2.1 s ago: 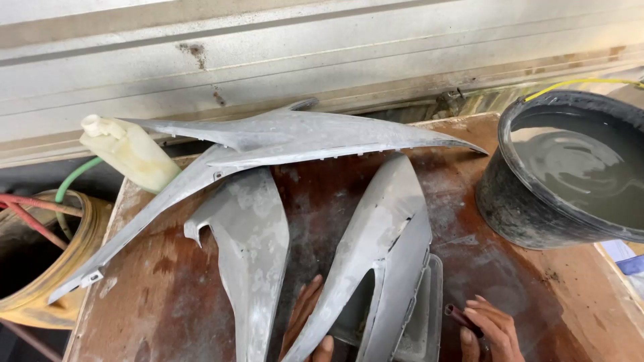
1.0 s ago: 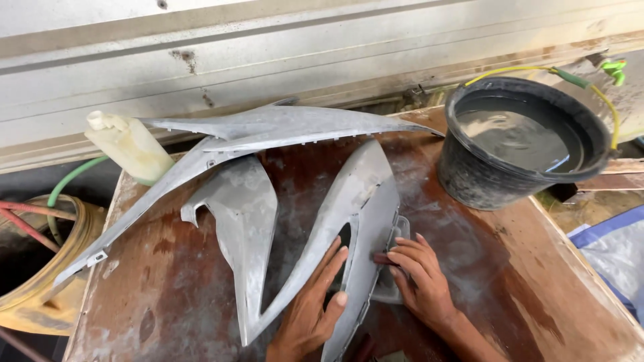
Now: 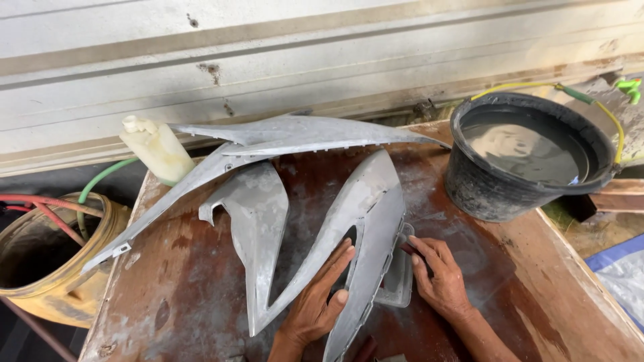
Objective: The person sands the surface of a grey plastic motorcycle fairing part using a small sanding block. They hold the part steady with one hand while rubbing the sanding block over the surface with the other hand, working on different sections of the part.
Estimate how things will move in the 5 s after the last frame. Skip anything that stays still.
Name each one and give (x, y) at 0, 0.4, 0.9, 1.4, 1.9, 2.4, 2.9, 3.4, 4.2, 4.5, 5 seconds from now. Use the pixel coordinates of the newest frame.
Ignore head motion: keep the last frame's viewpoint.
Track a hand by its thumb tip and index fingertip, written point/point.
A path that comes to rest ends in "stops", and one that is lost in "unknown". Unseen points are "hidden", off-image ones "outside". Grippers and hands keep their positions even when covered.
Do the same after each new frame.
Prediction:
left hand: (347, 288)/(354, 250) (348, 288)/(354, 251) (343, 286)/(348, 249) (352, 298)/(360, 260) (365, 283)/(365, 254) (359, 280)/(345, 229) (358, 287)/(346, 235) (357, 286)/(347, 234) (363, 288)/(355, 238) (368, 292)/(361, 242) (371, 290)/(365, 244)
right hand: (414, 258)/(412, 239) (414, 261)/(409, 243) (410, 261)/(408, 245) (397, 262)/(395, 238) (379, 261)/(378, 220) (385, 271)/(391, 224) (388, 266)/(391, 225) (389, 266)/(392, 225) (396, 255)/(398, 226) (396, 256)/(396, 238) (396, 265)/(400, 249)

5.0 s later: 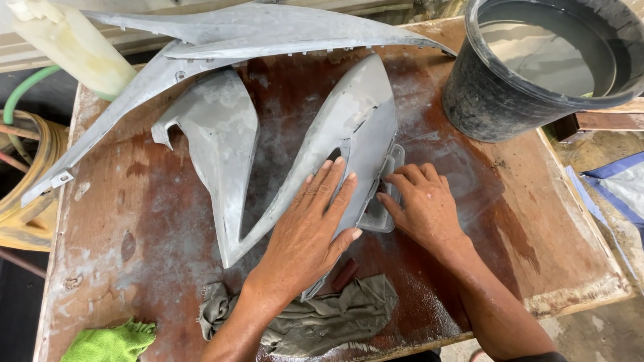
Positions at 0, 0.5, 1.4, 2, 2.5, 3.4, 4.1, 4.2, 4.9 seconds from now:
grey V-shaped fairing panel: (328, 133) (327, 133) (329, 130) (329, 130) (329, 130) (329, 130) (333, 131) (328, 132) (323, 174)
small dark red sanding block: hidden (383, 181) (382, 189) (377, 210) (382, 206) (382, 210) (378, 202) (378, 201) (365, 163)
left hand: (358, 229)/(352, 178) (358, 230)/(340, 176) (366, 224)/(364, 180) (362, 217)/(373, 201) (354, 224)/(378, 197) (382, 225)/(372, 184) (343, 224)/(330, 194) (335, 227)/(330, 205) (329, 247)/(337, 213)
right hand: (383, 199)/(389, 181) (385, 192)/(388, 184) (392, 187)/(392, 189) (369, 220)/(380, 210) (374, 221)/(366, 215) (393, 215)/(392, 225) (379, 210)/(390, 207) (382, 211)/(393, 211) (362, 186)/(357, 155)

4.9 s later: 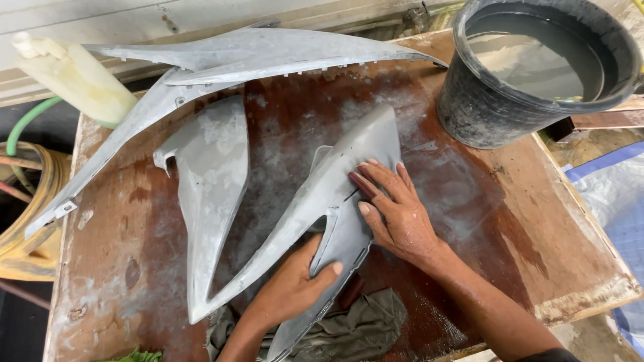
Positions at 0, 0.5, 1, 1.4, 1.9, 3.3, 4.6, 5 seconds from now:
grey V-shaped fairing panel: (322, 196) (321, 191) (298, 208) (288, 207) (276, 198) (294, 227) stops
small dark red sanding block: (362, 185) (380, 159) (396, 155) (396, 157) (435, 154) (305, 206) (279, 216) (279, 215)
left hand: (333, 269)/(338, 234) (330, 252)/(322, 215) (302, 276)/(296, 235) (290, 274)/(283, 233) (284, 262)/(273, 221) (307, 279)/(304, 235) (307, 271)/(299, 233) (309, 272)/(302, 234)
right hand: (361, 207)/(355, 178) (379, 177)/(376, 154) (393, 171)/(390, 144) (399, 191)/(393, 171) (442, 187)/(438, 179) (304, 223)/(298, 208) (281, 228)/(277, 219) (283, 227)/(276, 218)

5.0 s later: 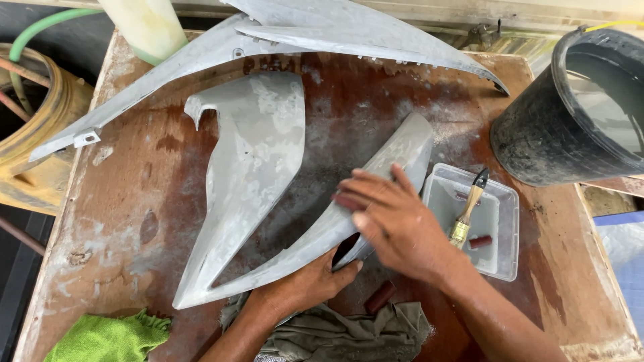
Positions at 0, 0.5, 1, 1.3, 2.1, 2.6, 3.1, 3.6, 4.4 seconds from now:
grey V-shaped fairing panel: (340, 217) (344, 215) (347, 214) (330, 228) (332, 230) (330, 231) (327, 230) (341, 218) (342, 219)
small dark red sanding block: (349, 202) (376, 196) (390, 187) (349, 225) (351, 219) (339, 221) (333, 219) (347, 190) (366, 200)
left hand: (352, 266)/(343, 224) (351, 267)/(345, 246) (352, 268)/(346, 237) (354, 265)/(348, 225) (352, 268)/(352, 227) (351, 266)/(351, 229) (351, 269)/(346, 241) (350, 270)/(345, 226) (351, 269)/(349, 231)
right hand: (358, 216)/(339, 203) (380, 212)/(366, 195) (389, 198)/(379, 188) (355, 235)/(344, 226) (350, 229)/(340, 219) (339, 233)/(330, 227) (341, 235)/(321, 224) (352, 200)/(342, 198) (369, 213)/(356, 206)

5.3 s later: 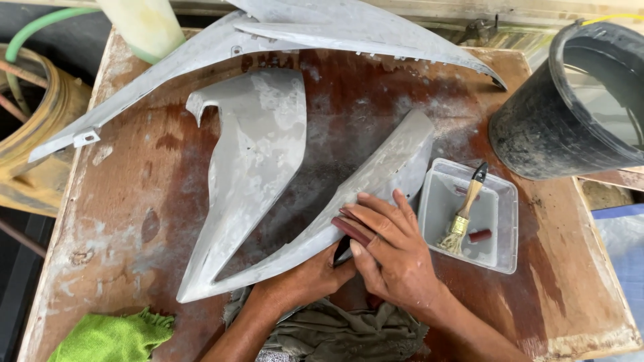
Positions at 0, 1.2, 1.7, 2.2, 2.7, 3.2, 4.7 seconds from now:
grey V-shaped fairing panel: (336, 219) (347, 208) (348, 209) (346, 208) (341, 195) (343, 207) (333, 219)
small dark red sanding block: (352, 230) (399, 173) (398, 176) (403, 171) (373, 193) (370, 213) (401, 191)
left hand: (354, 259)/(354, 225) (353, 265)/(345, 231) (352, 266)/(347, 235) (349, 294)/(318, 245) (348, 213)/(312, 179) (351, 237)/(321, 190) (325, 255)/(310, 198)
right hand: (352, 244)/(342, 223) (400, 182)/(387, 176) (398, 187)/(386, 178) (401, 183)/(390, 171) (376, 206)/(368, 196) (371, 231)/(361, 211) (404, 204)/(391, 185)

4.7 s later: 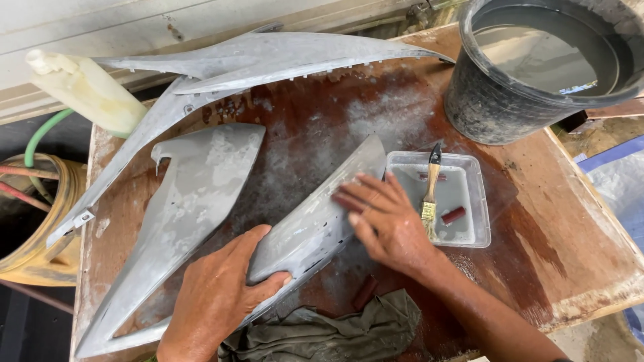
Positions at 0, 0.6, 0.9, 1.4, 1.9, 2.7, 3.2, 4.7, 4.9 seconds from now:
grey V-shaped fairing panel: (287, 243) (281, 245) (281, 248) (275, 254) (275, 253) (281, 247) (278, 246) (274, 236) (274, 236)
small dark red sanding block: (348, 202) (343, 206) (313, 238) (306, 238) (303, 225) (360, 154) (351, 168) (341, 204) (366, 179)
left hand: (284, 279)/(262, 230) (282, 282)/(261, 233) (282, 287)/(254, 226) (280, 287)/(247, 221) (280, 289)/(247, 220) (279, 285)/(258, 233) (274, 286)/(257, 233) (267, 282)/(253, 234) (266, 281)/(253, 232)
right hand: (353, 213)/(339, 198) (343, 221)/(334, 204) (314, 249)/(303, 237) (307, 249)/(297, 241) (304, 238)/(295, 230) (366, 159)/(361, 156) (356, 182)/(348, 173) (345, 218)/(334, 206) (367, 191)/(362, 179)

